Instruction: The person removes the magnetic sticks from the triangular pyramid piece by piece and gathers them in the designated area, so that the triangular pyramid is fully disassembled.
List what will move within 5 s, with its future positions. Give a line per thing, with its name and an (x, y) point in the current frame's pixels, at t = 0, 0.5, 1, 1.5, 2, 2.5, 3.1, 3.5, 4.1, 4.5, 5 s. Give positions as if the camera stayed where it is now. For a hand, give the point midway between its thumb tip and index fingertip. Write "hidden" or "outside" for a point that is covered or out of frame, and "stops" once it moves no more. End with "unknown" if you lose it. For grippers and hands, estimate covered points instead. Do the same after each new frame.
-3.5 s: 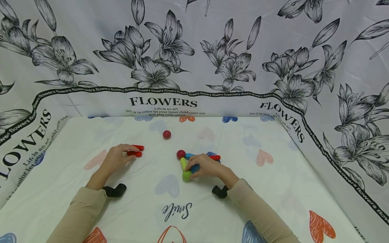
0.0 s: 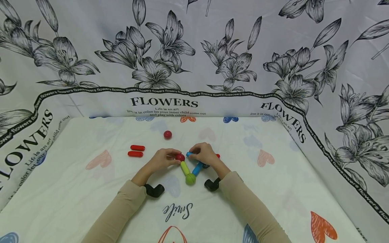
red magnetic ball: (181, 158) (180, 158) (180, 158) (181, 156) (180, 156) (179, 156) (170, 147) (162, 141) (157, 135) stops
left hand: (176, 158) (176, 158) (176, 159) (177, 157) (176, 157) (176, 157) (165, 147) (157, 141) (153, 134) stops
right hand: (185, 155) (187, 151) (181, 159) (179, 164) stops

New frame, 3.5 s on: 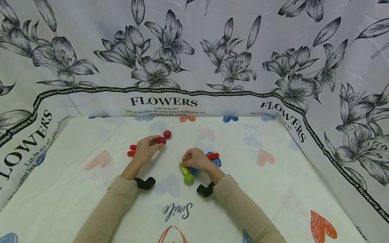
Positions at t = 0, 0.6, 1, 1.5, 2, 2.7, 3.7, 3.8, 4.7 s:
red magnetic ball: (162, 141) (157, 135) stops
left hand: (157, 140) (152, 134) (152, 133) (153, 133) (151, 133) (157, 142) (179, 168) (181, 170) (181, 176)
right hand: (177, 164) (177, 164) (177, 164) (176, 164) (176, 164) (176, 166) (183, 177) (183, 178) (184, 181)

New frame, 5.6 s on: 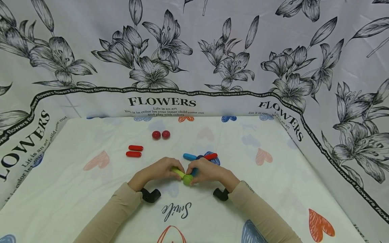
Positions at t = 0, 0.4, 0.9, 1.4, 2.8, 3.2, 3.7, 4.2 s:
yellow-green magnetic stick: (178, 172) (167, 169) (156, 165) (144, 162) (131, 160) stops
green magnetic ball: (188, 180) (188, 180) (188, 180) (188, 179) (186, 179) (183, 179) (182, 177) (180, 176)
red magnetic stick: (211, 156) (211, 157) (212, 157) (214, 158) (216, 160) (219, 164) (220, 166) hidden
left hand: (177, 178) (167, 174) (156, 169) (144, 167) (131, 163) (131, 162) (133, 160) (152, 166)

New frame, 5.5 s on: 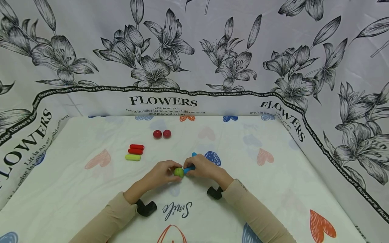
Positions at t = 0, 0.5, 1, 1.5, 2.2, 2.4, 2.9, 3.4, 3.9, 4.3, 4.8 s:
green magnetic ball: (179, 172) (179, 172) (179, 172) (174, 172) (164, 155) (161, 152) (152, 143) (147, 138) (144, 134) stops
left hand: (177, 175) (176, 175) (176, 175) (172, 174) (162, 157) (158, 153) (149, 143) (144, 137) (140, 133) stops

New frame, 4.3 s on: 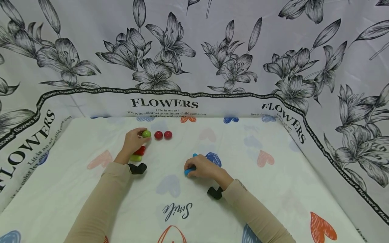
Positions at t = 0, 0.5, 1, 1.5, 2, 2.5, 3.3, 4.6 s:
light blue magnetic stick: (195, 155) (195, 155) (195, 155) (194, 156) (194, 157) (195, 158) (197, 161) (188, 164)
light blue magnetic stick: (190, 171) (190, 170) (190, 171) (190, 172) (191, 173) (192, 173) (192, 173) (187, 179)
left hand: (143, 134) (144, 133) (144, 135) (143, 134) (142, 135) (148, 140) (161, 150) (178, 169)
right hand: (181, 176) (182, 175) (182, 175) (182, 176) (182, 175) (190, 168) (197, 166) (191, 172)

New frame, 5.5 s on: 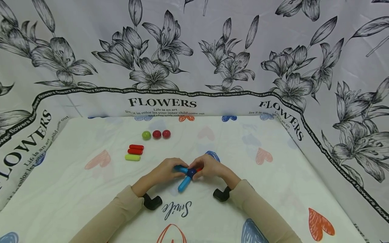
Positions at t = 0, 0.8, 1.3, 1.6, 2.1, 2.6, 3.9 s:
light blue magnetic stick: (181, 169) (181, 168) (171, 166) (164, 164) (154, 163) (143, 163) (129, 164)
left hand: (182, 173) (181, 172) (171, 169) (165, 167) (154, 166) (142, 165) (124, 165)

